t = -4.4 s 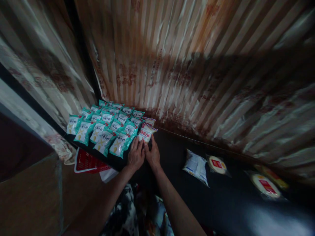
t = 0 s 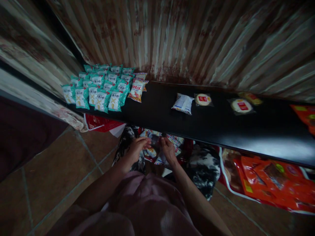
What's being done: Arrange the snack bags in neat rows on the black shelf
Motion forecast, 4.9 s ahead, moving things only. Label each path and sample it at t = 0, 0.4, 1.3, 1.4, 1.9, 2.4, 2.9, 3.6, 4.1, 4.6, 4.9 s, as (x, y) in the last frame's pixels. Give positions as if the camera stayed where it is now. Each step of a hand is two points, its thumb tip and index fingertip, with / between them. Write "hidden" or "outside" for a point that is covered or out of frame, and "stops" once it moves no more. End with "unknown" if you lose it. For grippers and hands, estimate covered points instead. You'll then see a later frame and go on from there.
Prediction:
red and white snack bag: hidden hidden hidden hidden (154, 136) (153, 139) (152, 133) (153, 127) (155, 130) (158, 130) (157, 131)
left hand: (150, 139)/(151, 141) (152, 139)/(150, 142) (148, 138)/(148, 138) (148, 138)/(147, 138) (156, 163)/(157, 164) (146, 142)/(146, 136) (146, 131)/(147, 131) (139, 127)/(142, 131) (141, 126)/(143, 125) (151, 131)/(153, 130) (154, 129)/(155, 130)
right hand: (162, 138)/(159, 139) (162, 144)/(162, 141) (153, 141)/(156, 135) (154, 142)/(157, 135) (158, 139)/(161, 134) (156, 145)/(156, 139) (153, 138)/(152, 130) (159, 130)/(166, 121) (160, 128)/(162, 121) (162, 126)/(170, 117) (161, 127)/(169, 117)

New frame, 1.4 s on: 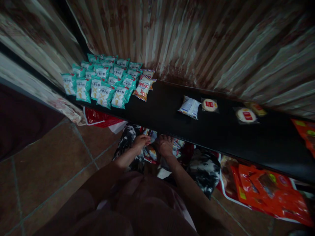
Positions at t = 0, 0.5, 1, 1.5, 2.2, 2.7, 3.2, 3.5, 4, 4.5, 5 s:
red and white snack bag: hidden (156, 137) (155, 140) (154, 134) (156, 128) (158, 131) (160, 131) (160, 132) (158, 128) stops
left hand: (151, 139)/(150, 139) (158, 166)/(159, 167) (150, 143)/(150, 137) (150, 132)/(151, 132) (144, 127)/(146, 131) (146, 126)/(147, 125) (157, 133)/(157, 132) (160, 131)/(160, 132) (160, 128)/(159, 129) (157, 125)/(158, 129) (154, 121)/(155, 124)
right hand: (156, 143)/(159, 136) (160, 141)/(163, 136) (159, 147)/(159, 141) (157, 140)/(157, 132) (165, 132)/(172, 124) (168, 131)/(168, 123) (169, 129)/(177, 120) (169, 130)/(175, 120) (166, 136)/(167, 126) (164, 139)/(163, 131) (163, 139)/(162, 131)

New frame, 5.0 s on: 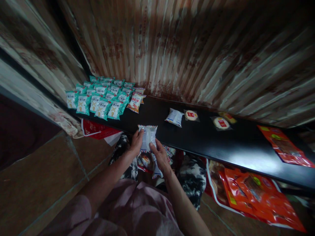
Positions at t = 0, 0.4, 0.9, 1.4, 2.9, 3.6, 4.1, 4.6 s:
red and white snack bag: (147, 138) (147, 138) (150, 134) (151, 132) (147, 142) (149, 141) (149, 142) (152, 145)
left hand: (144, 129)/(145, 132) (143, 128)/(145, 132) (143, 132)/(144, 133) (143, 135)/(142, 133) (140, 134)/(140, 134) (144, 140)/(143, 139) (148, 141)/(146, 140) (150, 144)/(148, 141)
right hand: (151, 143)/(151, 137) (151, 143)/(150, 137) (154, 137)/(152, 134) (152, 137)/(152, 134) (155, 138)/(155, 138) (158, 139)/(158, 139) (160, 141)/(159, 139) (160, 142)/(157, 143)

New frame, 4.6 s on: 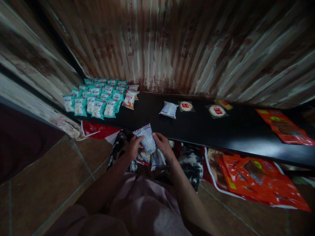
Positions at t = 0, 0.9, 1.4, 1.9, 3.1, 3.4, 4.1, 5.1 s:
red and white snack bag: (146, 138) (146, 132) (147, 129) (145, 128) (144, 132) (146, 135) (146, 136) (131, 125)
left hand: (144, 137)/(143, 135) (165, 159)/(169, 150) (167, 163)/(170, 152) (163, 167)/(170, 164) (137, 129)/(140, 126) (141, 132)/(144, 129) (142, 133)/(142, 133) (128, 123)/(129, 124)
right hand: (153, 134)/(151, 136) (153, 129)/(150, 132) (154, 124)/(152, 128) (152, 123)/(150, 128) (143, 135)/(146, 127) (144, 137)/(145, 132) (149, 135)/(149, 132) (131, 128)/(133, 125)

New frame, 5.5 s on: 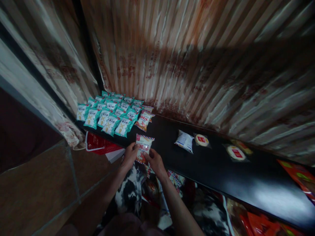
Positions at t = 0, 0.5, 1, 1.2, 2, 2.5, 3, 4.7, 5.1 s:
red and white snack bag: (143, 148) (143, 141) (143, 133) (142, 130) (143, 123) stops
left hand: (139, 145)/(140, 145) (138, 140)/(138, 138) (136, 139)/(137, 135) (136, 137)/(137, 132) (136, 130)/(137, 125) (138, 131)/(137, 124) (140, 131)/(139, 124) (143, 129)/(139, 120) (142, 128)/(139, 120)
right hand: (143, 153)/(144, 149) (143, 147)/(145, 143) (142, 139)/(146, 135) (142, 136)/(145, 132) (142, 130)/(146, 126) (142, 126)/(150, 123) (145, 124)/(148, 119) (151, 116)/(150, 116) (152, 115)/(150, 116)

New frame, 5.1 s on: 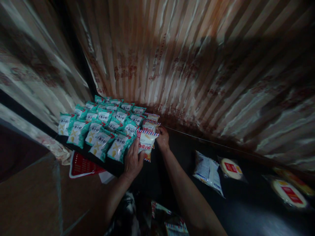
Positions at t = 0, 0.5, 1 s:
right hand: (156, 128)/(153, 129) (159, 135)/(157, 131) (154, 141)/(154, 137)

